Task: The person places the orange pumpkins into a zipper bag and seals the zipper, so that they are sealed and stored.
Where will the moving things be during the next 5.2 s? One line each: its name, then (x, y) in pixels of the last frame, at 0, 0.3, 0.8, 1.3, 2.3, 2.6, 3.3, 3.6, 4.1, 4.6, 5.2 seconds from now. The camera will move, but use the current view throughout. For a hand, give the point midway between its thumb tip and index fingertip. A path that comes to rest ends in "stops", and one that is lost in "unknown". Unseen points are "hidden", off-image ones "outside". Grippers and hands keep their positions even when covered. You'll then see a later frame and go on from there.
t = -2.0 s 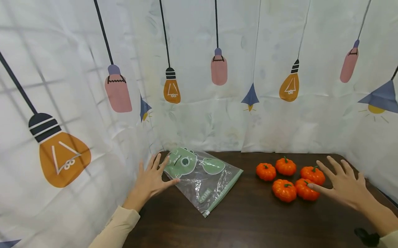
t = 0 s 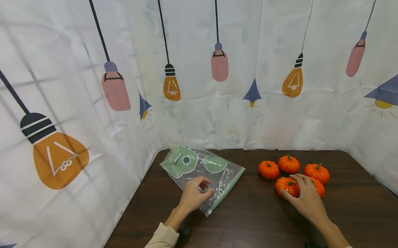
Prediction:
clear zipper bag with green print: (205, 174) (205, 174) (205, 174) (205, 175) (204, 174) (205, 171) (205, 169) (205, 167) (207, 167) stops
small orange pumpkin: (287, 188) (285, 187) (282, 188) (281, 188) (280, 188) (278, 186) (263, 180) (259, 171) (253, 165) (251, 166) (247, 170)
left hand: (206, 189) (211, 193) (213, 197) (211, 204) (206, 202) (205, 197) (208, 191) (213, 187) (218, 185) (220, 184) (220, 181)
right hand: (281, 185) (279, 187) (276, 190) (276, 190) (275, 190) (273, 187) (258, 181) (256, 173) (249, 165) (247, 166) (244, 170)

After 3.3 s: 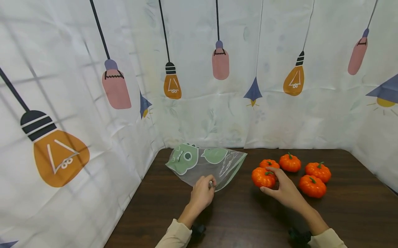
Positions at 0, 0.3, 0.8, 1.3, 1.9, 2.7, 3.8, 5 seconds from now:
clear zipper bag with green print: (206, 167) (206, 166) (208, 165) (208, 164) (209, 163) (213, 163) stops
small orange pumpkin: (264, 178) (260, 170) (254, 164) (252, 165) (248, 169) (245, 173) stops
left hand: (208, 190) (214, 186) (219, 184) (220, 183) (221, 180) (224, 178) (224, 178) (226, 182)
right hand: (259, 179) (256, 171) (250, 163) (248, 165) (244, 169) (240, 173) (241, 176) (240, 176)

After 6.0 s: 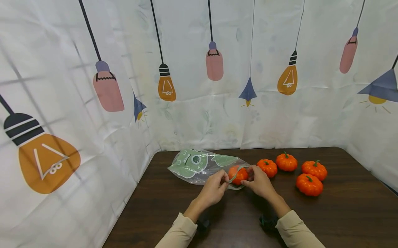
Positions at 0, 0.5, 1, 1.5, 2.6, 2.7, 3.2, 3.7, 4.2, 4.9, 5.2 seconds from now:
small orange pumpkin: (238, 175) (234, 175) (238, 177) (235, 178) (229, 183) (228, 183) (225, 185) stops
small orange pumpkin: (267, 169) (267, 169) (267, 169) (267, 169) (266, 170) (265, 171) (265, 178) (262, 183) (260, 185) (258, 188) (256, 188)
left hand: (223, 185) (222, 186) (220, 185) (212, 184) (200, 194) (198, 195) stops
right hand: (240, 179) (238, 179) (247, 176) (259, 167) (263, 172) (263, 172) (261, 179) (259, 184) (257, 185) (256, 187) (255, 188)

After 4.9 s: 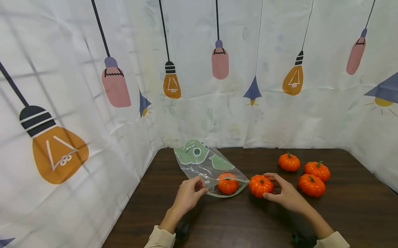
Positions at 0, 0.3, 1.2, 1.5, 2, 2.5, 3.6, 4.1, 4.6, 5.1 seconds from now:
small orange pumpkin: (228, 184) (228, 184) (228, 184) (228, 184) (224, 179) (222, 174) (219, 171) stops
small orange pumpkin: (261, 186) (259, 187) (244, 195) (239, 197) (235, 194) (229, 189) (221, 186) (218, 186) (210, 180) (207, 178)
right hand: (259, 186) (258, 186) (242, 196) (237, 198) (233, 195) (229, 192) (218, 188) (219, 190) (213, 192) (210, 195)

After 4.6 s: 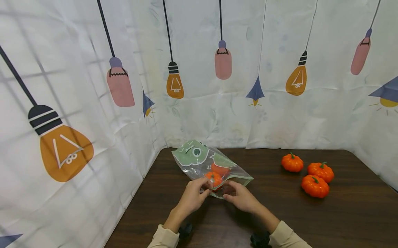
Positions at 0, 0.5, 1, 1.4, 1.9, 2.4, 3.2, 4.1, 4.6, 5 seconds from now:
right hand: (216, 192) (213, 195) (222, 193) (239, 184) (256, 173) (272, 167) (311, 174) (319, 181) (318, 182) (317, 184)

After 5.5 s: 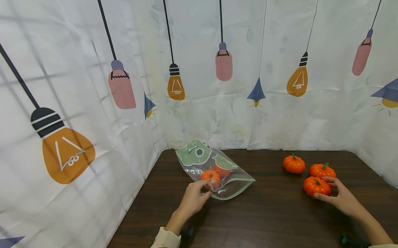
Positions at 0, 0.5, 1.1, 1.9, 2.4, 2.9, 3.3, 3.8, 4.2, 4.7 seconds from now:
small orange pumpkin: (317, 187) (316, 188) (314, 188) (299, 184) (289, 184) (278, 187) (269, 190) (260, 193) (250, 195) (241, 195)
right hand: (318, 187) (317, 188) (313, 188) (298, 185) (288, 184) (277, 187) (268, 190) (257, 193) (247, 194) (237, 195)

